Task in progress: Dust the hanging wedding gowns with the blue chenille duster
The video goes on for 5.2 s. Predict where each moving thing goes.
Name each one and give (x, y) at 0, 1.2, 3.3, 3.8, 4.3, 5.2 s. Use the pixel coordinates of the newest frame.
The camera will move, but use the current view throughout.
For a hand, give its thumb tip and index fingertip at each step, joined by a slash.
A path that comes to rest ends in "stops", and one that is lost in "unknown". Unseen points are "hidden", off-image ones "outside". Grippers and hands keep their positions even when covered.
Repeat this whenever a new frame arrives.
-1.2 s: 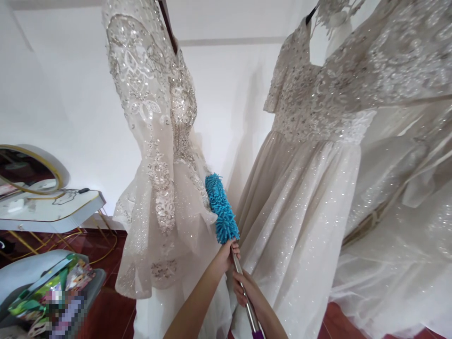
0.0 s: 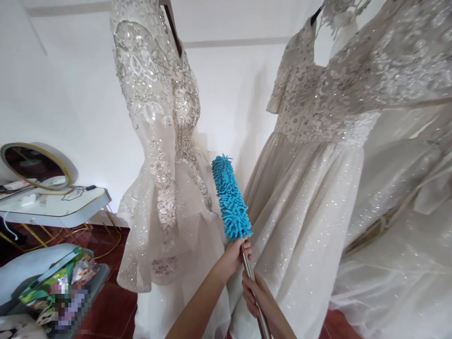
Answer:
blue chenille duster with metal handle: (234, 211) (234, 235) hidden (133, 261) (67, 272) (116, 262)
right hand: (243, 272)/(242, 280) (243, 284)/(246, 297) unknown

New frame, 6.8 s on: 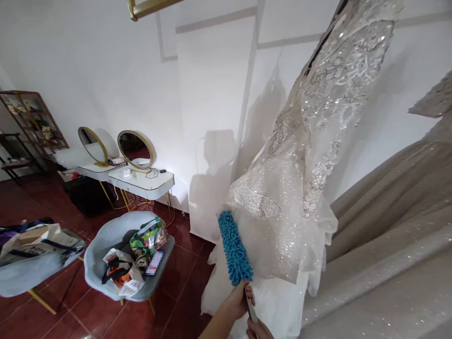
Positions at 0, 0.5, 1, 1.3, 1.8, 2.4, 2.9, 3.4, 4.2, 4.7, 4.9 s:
blue chenille duster with metal handle: (236, 255) (227, 239) (223, 236) (230, 227) (236, 243) (216, 216) (215, 206) (218, 218) (213, 187) (217, 210) (216, 216)
left hand: (253, 277)/(247, 285) (244, 259)/(238, 267) (242, 257)/(236, 265) (248, 248)/(242, 256) (252, 263)/(245, 270) (230, 236)/(224, 242) (224, 226)/(218, 230) (223, 238)/(217, 240) (218, 211)/(214, 217) (225, 227)/(218, 232) (224, 233)/(218, 237)

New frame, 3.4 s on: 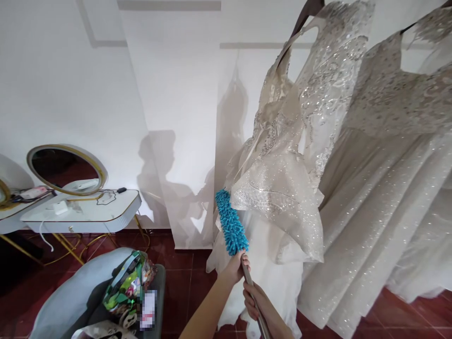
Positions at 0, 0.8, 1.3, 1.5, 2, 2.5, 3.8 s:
blue chenille duster with metal handle: (233, 230) (228, 200) (230, 222) (229, 229) (224, 202) (209, 203) (226, 215)
left hand: (246, 249)/(243, 255) (247, 224)/(240, 233) (245, 237)/(239, 245) (243, 243)/(239, 250) (241, 220)/(235, 230) (227, 219)/(223, 228) (242, 231)/(236, 239)
right hand: (241, 279)/(247, 291) (240, 261)/(244, 268) (239, 269)/(243, 276) (238, 272)/(243, 280) (235, 253)/(239, 259) (225, 253)/(230, 257) (236, 263)/(239, 266)

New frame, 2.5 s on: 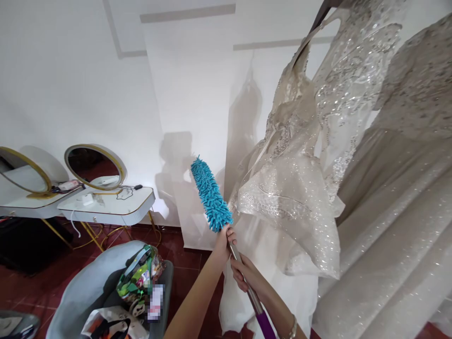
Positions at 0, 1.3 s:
blue chenille duster with metal handle: (215, 204) (232, 218)
left hand: (232, 222)/(228, 230) (248, 235)/(242, 243)
right hand: (227, 256)/(233, 261) (239, 268)/(242, 271)

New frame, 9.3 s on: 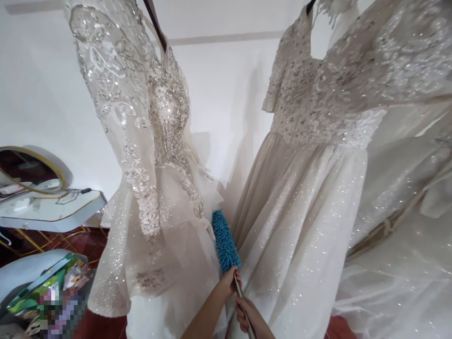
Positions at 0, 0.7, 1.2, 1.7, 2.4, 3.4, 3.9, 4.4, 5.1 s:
blue chenille duster with metal handle: (227, 249) (221, 223) (223, 248) (226, 228) (228, 250) (271, 214) (256, 243) (260, 212) (271, 219)
left hand: (241, 263)/(236, 272) (236, 243)/(231, 251) (238, 265)/(233, 273) (241, 251)/(237, 259) unknown
right hand: (233, 292)/(238, 305) (231, 278)/(234, 289) (232, 296)/(235, 309) (236, 291)/(237, 299) (238, 303)/(240, 318) (278, 285)/(275, 291) (265, 301)/(267, 317) (274, 287)/(273, 298) (282, 292)/(278, 300)

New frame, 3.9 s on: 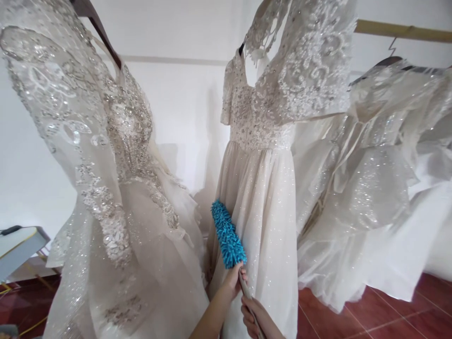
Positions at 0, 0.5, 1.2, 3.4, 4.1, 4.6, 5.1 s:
blue chenille duster with metal handle: (230, 242) (229, 213) (239, 217) (286, 257) (302, 217) (310, 196) (304, 180)
left hand: (246, 258)/(242, 271) (248, 234)/(243, 245) (255, 240)/(253, 249) (336, 324)/outside unknown
right hand: (243, 292)/(247, 308) (246, 275)/(247, 286) (253, 278)/(252, 287) unknown

